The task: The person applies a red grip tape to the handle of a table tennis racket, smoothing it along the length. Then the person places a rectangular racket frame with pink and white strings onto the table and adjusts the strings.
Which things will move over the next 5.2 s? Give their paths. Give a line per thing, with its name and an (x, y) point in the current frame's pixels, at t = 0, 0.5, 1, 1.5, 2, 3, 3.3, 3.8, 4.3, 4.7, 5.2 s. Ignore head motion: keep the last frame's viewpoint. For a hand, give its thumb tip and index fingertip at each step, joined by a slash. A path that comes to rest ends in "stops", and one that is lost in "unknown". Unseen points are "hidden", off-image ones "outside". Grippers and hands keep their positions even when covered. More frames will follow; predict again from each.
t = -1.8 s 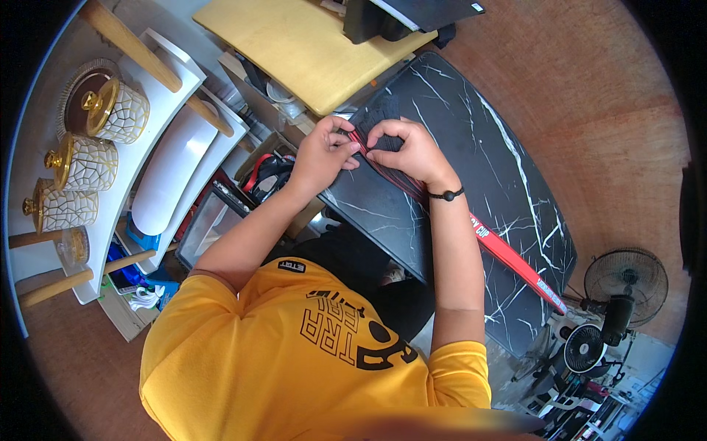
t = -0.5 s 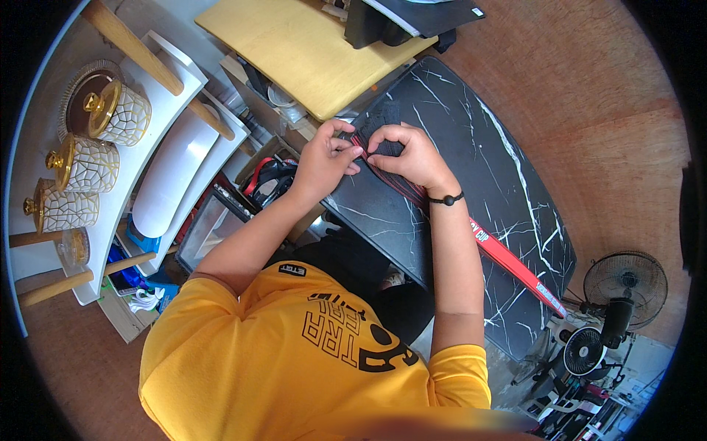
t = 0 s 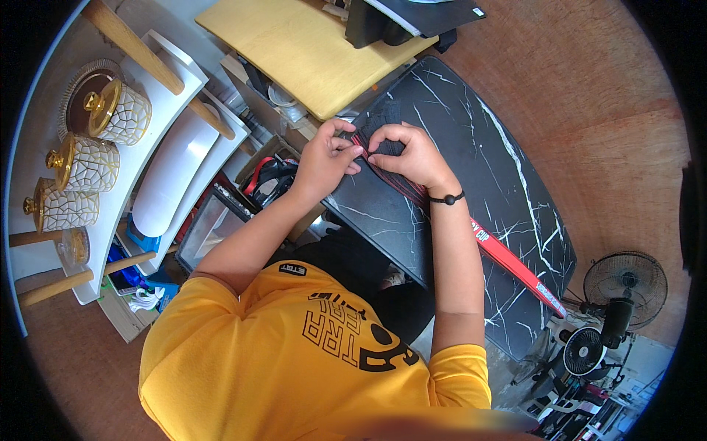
bundle of red printed straps: (478, 232) (478, 232) (478, 233) (478, 232) (475, 231) (476, 231) (477, 230) (461, 236) (453, 242) (464, 228) (476, 230)
left hand: (360, 148)/(352, 131) (359, 150)/(352, 130) (358, 151)/(353, 130) (358, 151)/(354, 131) (353, 138)/(349, 127) (350, 155)/(358, 115) (361, 155)/(371, 126) (341, 150)/(342, 134) (336, 158)/(334, 140) (334, 145)/(335, 124) (342, 151)/(346, 117)

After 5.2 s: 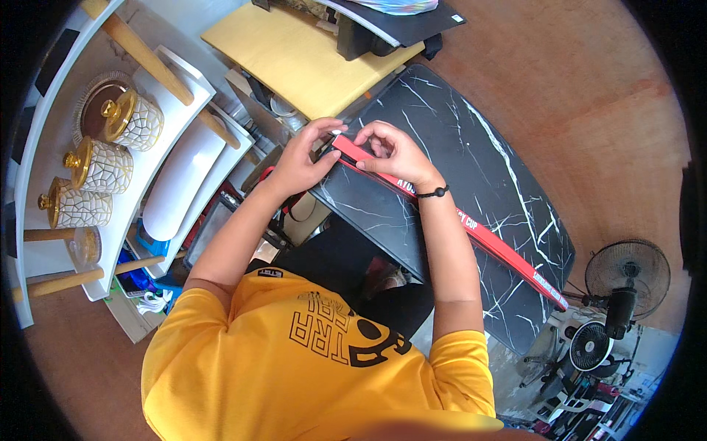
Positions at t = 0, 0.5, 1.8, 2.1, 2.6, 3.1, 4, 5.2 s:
left hand: (337, 153)/(340, 123) (345, 160)/(349, 154) (348, 159)/(354, 148) (346, 147)/(345, 116) (364, 147)/(354, 123) stops
right hand: (359, 167)/(360, 146) (381, 127)/(389, 125) (363, 165)/(365, 147) (368, 160)/(370, 144) (367, 157)/(372, 144) (378, 146)/(375, 132) (373, 154)/(370, 140) (373, 148)/(371, 134)

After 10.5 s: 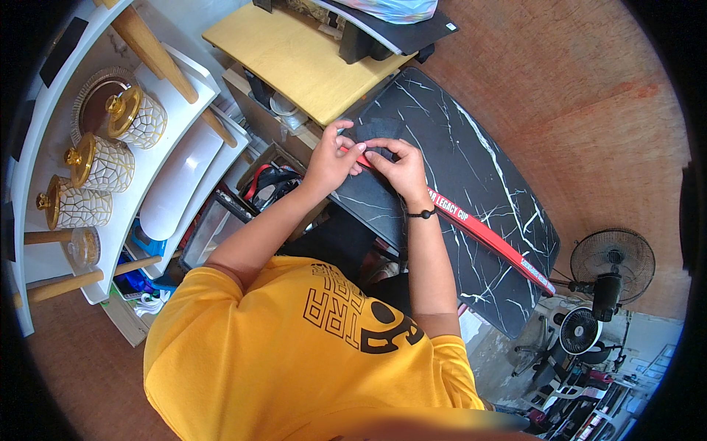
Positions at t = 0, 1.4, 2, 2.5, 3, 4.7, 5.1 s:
left hand: (361, 146)/(349, 125) (345, 148)/(356, 128) (355, 145)/(348, 120) (358, 152)/(349, 120) stops

